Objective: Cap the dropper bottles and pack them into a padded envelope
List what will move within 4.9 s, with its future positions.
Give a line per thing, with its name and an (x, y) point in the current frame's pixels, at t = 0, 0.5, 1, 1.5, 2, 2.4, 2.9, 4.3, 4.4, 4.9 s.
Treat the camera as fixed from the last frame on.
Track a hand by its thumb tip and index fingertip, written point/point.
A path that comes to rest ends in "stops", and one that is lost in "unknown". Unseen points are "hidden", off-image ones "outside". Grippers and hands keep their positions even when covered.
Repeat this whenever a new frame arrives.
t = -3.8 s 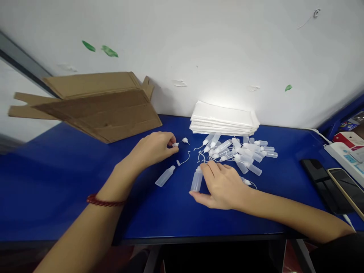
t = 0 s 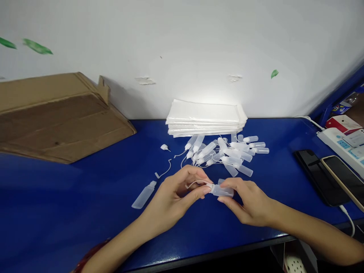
translucent plastic dropper bottle: (223, 191) (221, 191) (226, 188) (225, 189) (225, 187) (223, 189) (219, 192) (236, 164) (234, 170) hidden
translucent plastic dropper bottle: (144, 195) (144, 195) (144, 195) (144, 195) (144, 195) (144, 195) (144, 195) (155, 184) (159, 179) (210, 199)
white needle-tip nozzle cap: (210, 187) (211, 190) (214, 191) (217, 192) (212, 187) (216, 192) (210, 194) (224, 155) (224, 165) hidden
thin tether strap with tip cover: (166, 170) (166, 170) (166, 170) (166, 170) (166, 170) (166, 170) (166, 170) (163, 173) (167, 172) (216, 187)
left hand: (208, 187)/(209, 183) (214, 192)/(206, 207) (215, 194)/(216, 201) (215, 194)/(219, 194) (215, 191)/(209, 202) (215, 195)/(208, 201) (208, 194)/(204, 202) (159, 185)/(161, 180) (162, 184)/(163, 179) (218, 198)/(216, 193)
right hand: (222, 198)/(218, 189) (224, 197)/(219, 193) (222, 183)/(222, 191) (223, 179)/(224, 193) (223, 191)/(216, 187) (220, 181)/(223, 190) (217, 188)/(215, 196) (231, 164)/(226, 153) (229, 168)/(223, 158) (212, 197)/(207, 184)

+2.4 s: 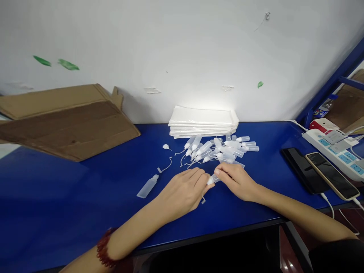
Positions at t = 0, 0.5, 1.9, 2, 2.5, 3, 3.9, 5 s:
translucent plastic dropper bottle: (217, 177) (213, 179) (227, 155) (226, 160) hidden hidden hidden hidden
translucent plastic dropper bottle: (147, 187) (147, 187) (156, 178) (160, 173) (204, 182) (205, 186) (204, 185) (211, 182)
white needle-tip nozzle cap: (210, 180) (205, 182) (217, 148) (217, 157) hidden hidden hidden hidden
thin tether strap with tip cover: (168, 167) (168, 167) (163, 169) (167, 168) (210, 176) (205, 166) (202, 167) (212, 171)
left hand: (209, 181)/(203, 190) (204, 180)/(200, 190) (160, 179)/(162, 175) (163, 177)/(164, 174) (212, 183)/(210, 180) (212, 185)/(206, 166) (212, 183)/(202, 166) (192, 169)/(196, 154)
right hand: (214, 170)/(217, 180) (211, 175)/(209, 183) (223, 155)/(219, 146) (222, 158)/(216, 150) (207, 181)/(202, 170) (212, 184)/(200, 184) (211, 186)/(202, 188) (211, 183)/(209, 183)

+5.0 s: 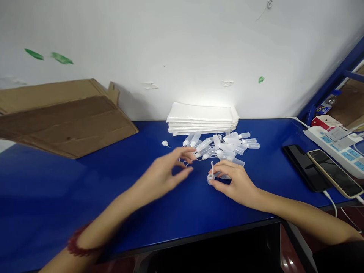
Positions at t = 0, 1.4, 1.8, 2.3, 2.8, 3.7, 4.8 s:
translucent plastic dropper bottle: (211, 179) (211, 177) (207, 178) (213, 176) (218, 173) (216, 180) hidden
white needle-tip nozzle cap: (164, 143) (209, 173) (204, 175) (203, 174) (206, 176) (205, 182) (213, 190)
thin tether strap with tip cover: (212, 168) (201, 169) (198, 171) (190, 174) (212, 168) (207, 195) (206, 179)
left hand: (192, 166)/(196, 150) (205, 176)/(209, 175) (204, 176)/(206, 178) (201, 177)/(202, 176) (205, 181)/(209, 179) (207, 184)/(210, 182) (214, 192)/(215, 192)
right hand: (211, 180)/(209, 180) (208, 181)/(204, 178) (206, 184)/(203, 174) (213, 181)/(205, 176) (217, 165)/(217, 169) (213, 187)/(206, 177) (212, 182)/(210, 179)

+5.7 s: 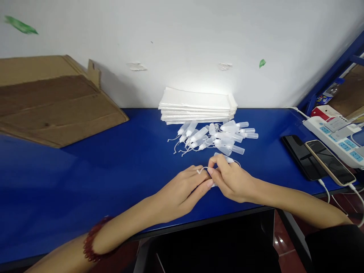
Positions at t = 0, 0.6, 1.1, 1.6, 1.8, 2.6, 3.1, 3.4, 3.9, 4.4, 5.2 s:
translucent plastic dropper bottle: hidden hidden (213, 169) (213, 175) (214, 175) (214, 179) (216, 175) (214, 178) (222, 171) (212, 167) (215, 167)
white needle-tip nozzle cap: (212, 184) (211, 181) (210, 176) (208, 177) (208, 177) (207, 178) (206, 176) (205, 178) (202, 174) (199, 169) (199, 169)
thin tether strap with tip cover: (203, 168) (203, 166) (199, 160) (198, 161) (201, 162) (199, 176) (197, 180) (197, 178) (192, 176) (210, 174) (186, 163)
left hand: (210, 179)/(209, 189) (212, 180)/(211, 188) (210, 171)/(204, 187) (210, 172)/(205, 188) (209, 173)/(203, 188) (210, 177)/(206, 188) (211, 180)/(214, 176) (210, 179)/(213, 181) (209, 175)/(211, 176) (204, 175)/(208, 169) (202, 166)/(199, 190)
right hand: (208, 171)/(207, 170) (209, 169)/(208, 168) (211, 163)/(215, 165) (212, 168)/(216, 172) (213, 170)/(214, 176) (213, 174)/(213, 178) (213, 159)/(216, 167) (212, 166)/(213, 169) (205, 169)/(212, 165) (211, 164)/(210, 167) (218, 175)/(206, 173)

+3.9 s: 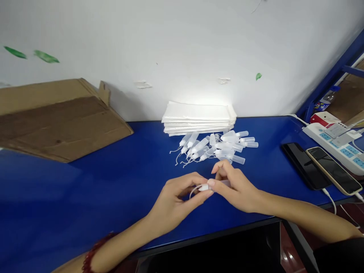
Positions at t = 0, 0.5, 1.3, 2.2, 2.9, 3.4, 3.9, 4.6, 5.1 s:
translucent plastic dropper bottle: (223, 184) (213, 180) (215, 180) (216, 179) (217, 178) (216, 181) (216, 184) stops
thin tether strap with tip cover: (193, 190) (211, 188) (188, 177) (186, 182) (189, 194) (186, 194) (182, 195) (191, 199) (205, 201)
left hand: (210, 188)/(212, 189) (205, 188)/(209, 182) (203, 180)/(200, 204) (205, 185)/(205, 189) (206, 185)/(206, 188) (205, 191)/(204, 187) (204, 188)/(206, 196) (203, 191)/(205, 198) (210, 194)/(207, 196)
right hand: (206, 183)/(213, 178) (212, 177)/(212, 180) (219, 189)/(207, 187) (217, 183)/(211, 180) (213, 181)/(214, 176) (212, 184)/(214, 179) (208, 196)/(208, 186) (208, 187)/(210, 192) (208, 177)/(227, 193)

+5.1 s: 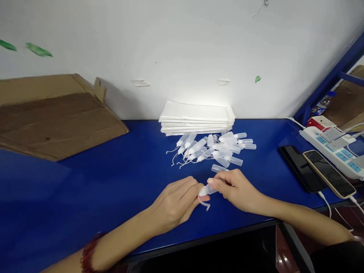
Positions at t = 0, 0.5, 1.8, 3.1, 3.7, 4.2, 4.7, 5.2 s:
translucent plastic dropper bottle: (213, 187) (208, 196) (223, 167) (229, 178) (226, 188) (225, 191) (225, 189) (225, 187)
white needle-tip nozzle cap: (203, 192) (200, 195) (212, 165) (213, 186) (211, 199) (210, 204) (209, 196) (208, 189)
thin tether strap with tip cover: (202, 203) (180, 197) (201, 162) (201, 187) (202, 198) (200, 201) (202, 190) (200, 182)
left hand: (207, 196)/(204, 198) (206, 188)/(199, 214) (194, 171)/(194, 167) (191, 200)/(197, 199) (190, 220)/(196, 215) (188, 225)/(193, 220) (189, 211)/(200, 211) (190, 197)/(194, 195)
right hand: (206, 178)/(225, 195) (205, 204)/(209, 195) (222, 160)/(223, 176) (222, 169)/(223, 180) (217, 184)/(221, 191) (217, 187)/(219, 194) unknown

